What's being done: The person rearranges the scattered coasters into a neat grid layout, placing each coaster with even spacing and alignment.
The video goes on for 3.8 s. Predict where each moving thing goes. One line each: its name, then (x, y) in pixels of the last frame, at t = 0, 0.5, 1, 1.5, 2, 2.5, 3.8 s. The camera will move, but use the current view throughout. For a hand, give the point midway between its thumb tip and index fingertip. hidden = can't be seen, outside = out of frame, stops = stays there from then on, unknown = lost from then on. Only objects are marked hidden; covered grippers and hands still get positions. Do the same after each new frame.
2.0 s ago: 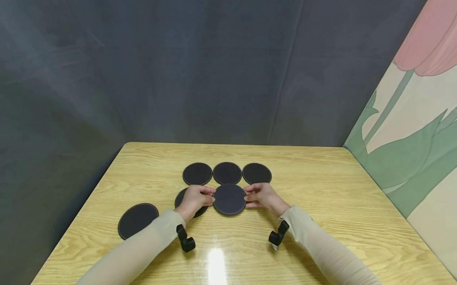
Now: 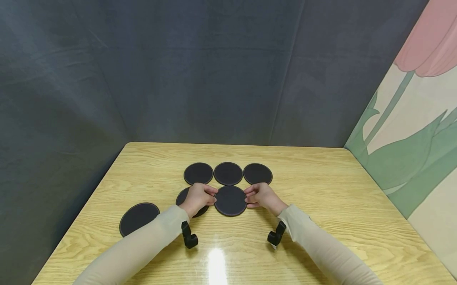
left hand: (223, 196) (223, 196) (223, 196) (223, 196) (222, 195) (222, 191) (184, 185)
right hand: (250, 197) (250, 198) (250, 198) (250, 198) (250, 198) (250, 195) (224, 177)

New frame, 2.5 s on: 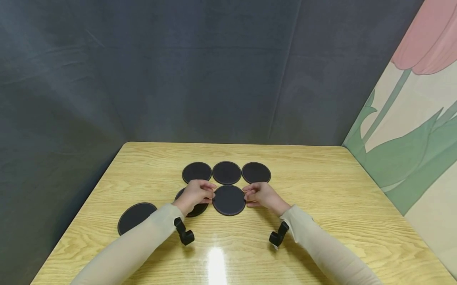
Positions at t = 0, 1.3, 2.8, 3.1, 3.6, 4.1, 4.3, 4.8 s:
left hand: (220, 190) (183, 185) (134, 205) (129, 208) (127, 212) stops
right hand: (249, 194) (222, 177) (168, 193) (164, 199) (160, 205) (157, 210) stops

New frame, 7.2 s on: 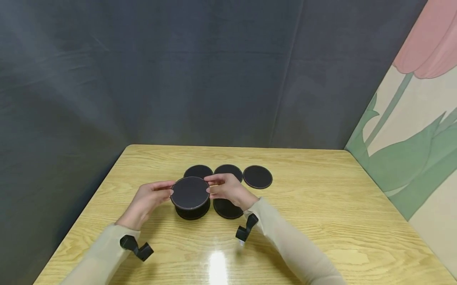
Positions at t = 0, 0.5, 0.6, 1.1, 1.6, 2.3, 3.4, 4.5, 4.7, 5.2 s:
round black coaster: (190, 192) (207, 190) (211, 189) (226, 191) (237, 194) (249, 198) (261, 203) stops
left hand: (178, 186) (196, 184) (200, 184) (216, 186) (227, 189) (239, 194) (251, 198) (256, 198) stops
right hand: (210, 186) (228, 183) (231, 182) (247, 185) (258, 188) (269, 191) (281, 198) stops

